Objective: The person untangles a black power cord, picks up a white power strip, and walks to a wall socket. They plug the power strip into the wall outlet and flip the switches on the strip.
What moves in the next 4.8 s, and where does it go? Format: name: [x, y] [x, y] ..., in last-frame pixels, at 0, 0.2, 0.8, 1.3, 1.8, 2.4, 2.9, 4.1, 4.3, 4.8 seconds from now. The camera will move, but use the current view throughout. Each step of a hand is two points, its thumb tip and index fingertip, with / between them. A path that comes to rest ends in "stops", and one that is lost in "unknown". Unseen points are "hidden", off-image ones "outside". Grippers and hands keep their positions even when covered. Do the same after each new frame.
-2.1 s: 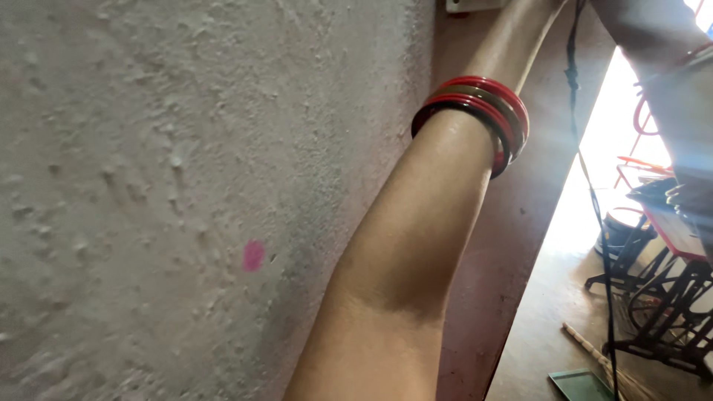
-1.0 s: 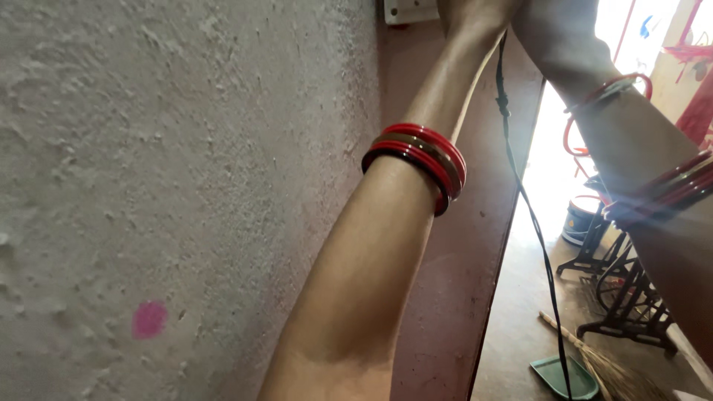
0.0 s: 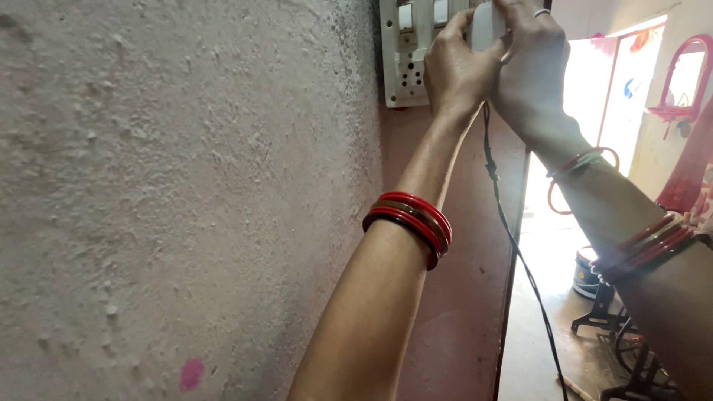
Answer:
white plug with black cord: [485, 27] [485, 25] [481, 54] [469, 65] [480, 61] [474, 71] [478, 75] [475, 85] [474, 85] [475, 192]
left hand: [508, 37]/[477, 14] [484, 25]/[472, 18] [471, 57]/[465, 57] [458, 69]/[453, 61] [470, 62]/[468, 46] [464, 76]/[463, 60] [462, 80]/[463, 57] [471, 89]/[459, 68] [470, 90]/[450, 69] [457, 102]/[442, 69]
right hand: [501, 40]/outside [485, 37]/[485, 6] [475, 74]/[486, 32] [462, 82]/[473, 38] [476, 70]/[483, 37] [468, 84]/[478, 46] [473, 85]/[485, 58] [480, 100]/[485, 74] [487, 103]/[489, 80] [474, 112]/[470, 76]

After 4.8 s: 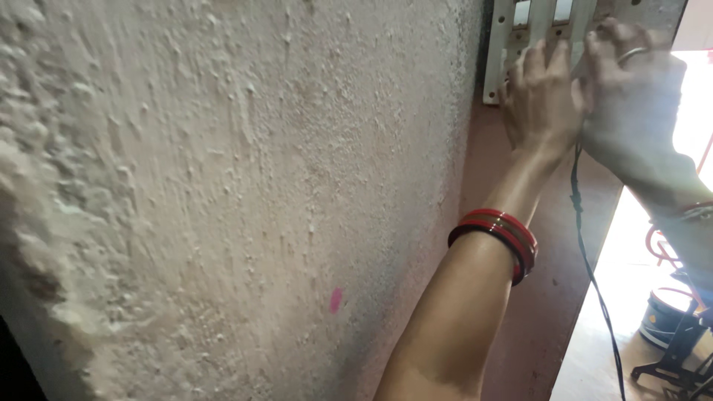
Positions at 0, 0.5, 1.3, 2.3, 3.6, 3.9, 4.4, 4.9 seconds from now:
white plug with black cord: [576, 184] [591, 182] [603, 179] [609, 152] [602, 165] [598, 164] [596, 165] [600, 156]
left hand: [572, 81]/[561, 43] [566, 79]/[555, 50] [574, 89]/[561, 37] [603, 44]/outside [595, 56]/[594, 6] [588, 56]/[597, 4] [616, 50]/outside [617, 49]/outside
right hand: [593, 94]/[597, 52] [569, 104]/[561, 40] [578, 84]/[572, 28] [611, 59]/outside [615, 68]/outside [609, 82]/outside [619, 70]/outside [621, 70]/outside

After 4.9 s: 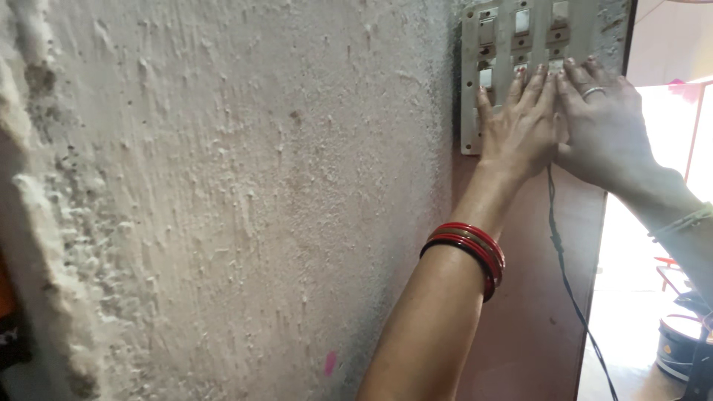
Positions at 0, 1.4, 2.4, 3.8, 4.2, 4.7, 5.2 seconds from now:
white plug with black cord: [551, 200] [546, 200] [546, 187] [542, 116] [547, 111] [546, 109] [531, 118]
left hand: [550, 112]/[551, 70] [534, 132]/[542, 85] [535, 113]/[545, 99] [531, 126]/[524, 122] [533, 120]/[528, 116] [535, 114]/[529, 112] [518, 124]/[512, 111]
right hand: [556, 129]/[566, 74] [554, 124]/[557, 86] [549, 134]/[565, 114] [557, 119]/[565, 114] [557, 117]/[567, 108] [558, 109]/[566, 106] [537, 133]/[553, 117]

